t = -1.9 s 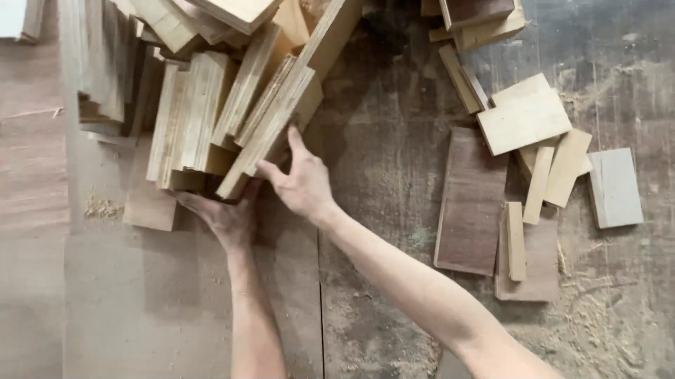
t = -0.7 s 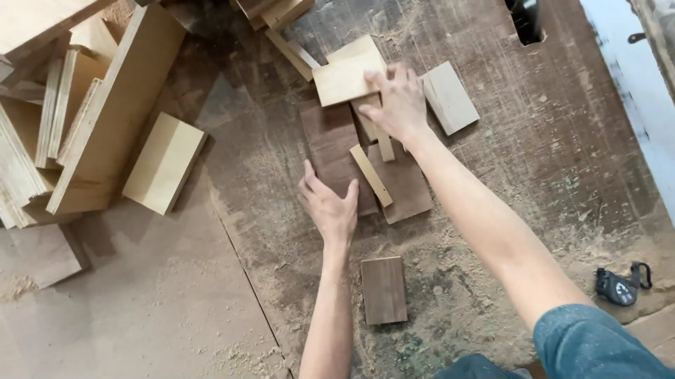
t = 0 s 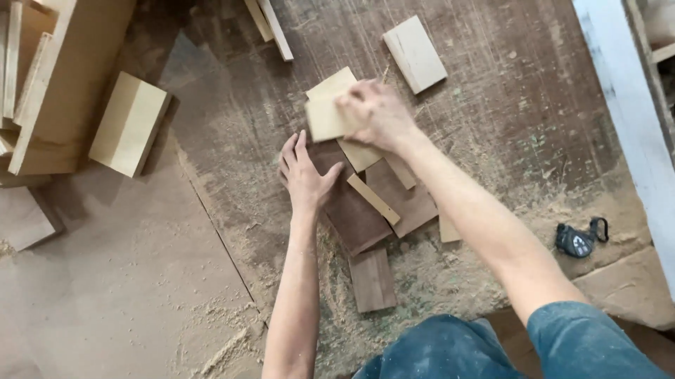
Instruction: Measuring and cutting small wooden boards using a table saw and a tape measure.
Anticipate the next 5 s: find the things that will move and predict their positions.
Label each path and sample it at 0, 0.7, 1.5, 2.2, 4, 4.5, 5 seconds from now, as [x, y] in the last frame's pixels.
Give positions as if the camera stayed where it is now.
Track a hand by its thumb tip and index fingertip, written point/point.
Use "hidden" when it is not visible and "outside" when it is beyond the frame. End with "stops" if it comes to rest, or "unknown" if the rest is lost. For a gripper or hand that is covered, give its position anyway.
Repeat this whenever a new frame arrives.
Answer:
long dark brown board: [346, 200] [344, 186] [345, 127] [231, 209] hidden hidden hidden
pale rectangular block: [340, 115] [373, 200] stops
pale wide board: [340, 93] [357, 117] [350, 82] [170, 203] [124, 128] hidden hidden
medium brown board: [406, 200] [400, 178] [362, 96] hidden hidden hidden hidden
long pale wooden strip: [400, 169] [390, 267] stops
tan wooden slat: [448, 223] [398, 234] stops
left hand: [340, 170]/[299, 132] [394, 223]/[325, 198] [339, 141]/[318, 128] [215, 204]/[187, 202] [388, 307]/[344, 295] unknown
right hand: [348, 142]/[342, 106] [390, 182]/[407, 141] [374, 98]/[396, 124] [285, 238]/[291, 199] [417, 180]/[452, 141] outside outside

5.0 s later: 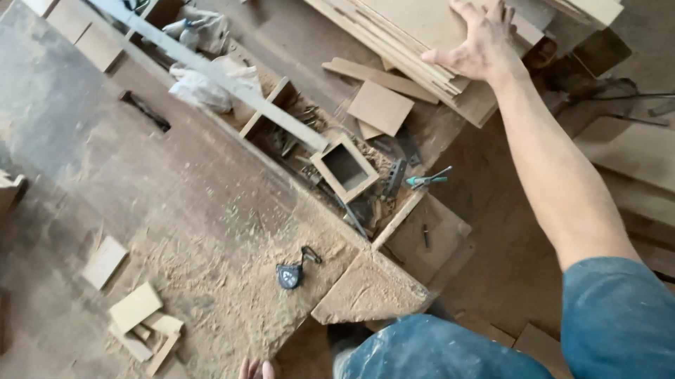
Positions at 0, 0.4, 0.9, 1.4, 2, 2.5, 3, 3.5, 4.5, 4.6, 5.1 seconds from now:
plain light plywood board: [432, 23] [240, 267] [217, 211] [187, 183] [149, 143] [132, 128] [120, 151] [184, 171] [152, 121] [147, 116] [123, 125]
small cut plywood piece: hidden hidden hidden hidden hidden hidden [130, 81] [50, 80] hidden hidden hidden
left hand: [269, 352]/[254, 346] [215, 307]/[200, 303] [231, 257]/[195, 253] [196, 226]/[169, 225] [154, 185]/[124, 184] [133, 162]/[96, 160] [114, 179]/[98, 169] [186, 203]/[169, 194] [162, 156]/[154, 152] [155, 149]/[148, 146] [126, 149]/[114, 143]
right hand: [422, 56]/outside [295, 268]/[247, 245] [268, 204]/[257, 197] [228, 166]/[222, 162] [203, 124]/[185, 121] [184, 111]/[173, 98] [153, 86]/[143, 76] [77, 59]/[74, 55] [195, 113]/[180, 113] [188, 108]/[178, 107] [162, 79]/[160, 78]

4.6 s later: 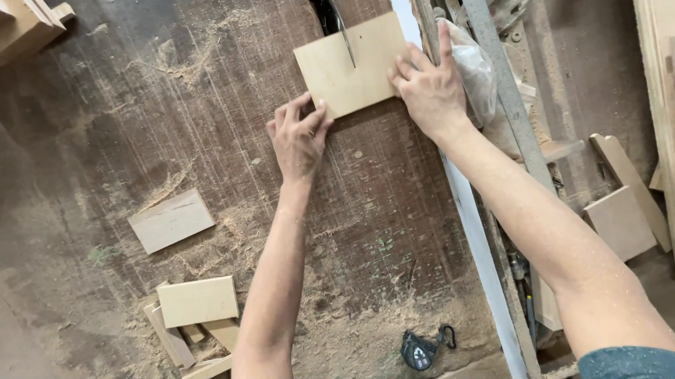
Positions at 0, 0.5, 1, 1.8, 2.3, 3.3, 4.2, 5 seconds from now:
plain light plywood board: [352, 65] [300, 60] [332, 200] [406, 198] [364, 82] [339, 223] [139, 366] [139, 366]
plywood board with handwriting and holes: outside outside outside outside outside outside [386, 250] [372, 192]
left hand: [330, 115]/[323, 107] [291, 93]/[282, 76] [319, 222]/[313, 211] [478, 278]/[440, 257] [411, 153]/[403, 142] [429, 319]/[403, 301] [349, 323]/[323, 302] [358, 256]/[328, 232]
right hand: [408, 87]/[391, 74] [386, 13]/[377, 6] unknown

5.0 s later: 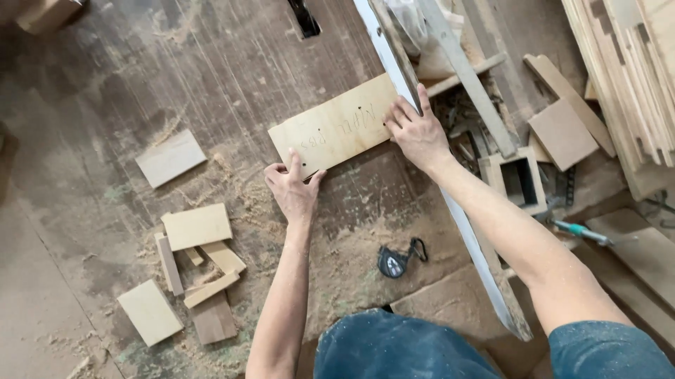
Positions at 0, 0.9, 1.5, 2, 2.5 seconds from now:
plywood board with handwriting and holes: [335, 126] [283, 19] [232, 16] [302, 110] [349, 92]
left hand: [324, 176]/[294, 152] [273, 67]/[243, 41] [234, 55]/[207, 31] [300, 153]/[281, 126] [337, 145]/[329, 119]
right hand: [393, 142]/[386, 120] [353, 27]/[337, 9] outside outside [406, 121]/[384, 101]

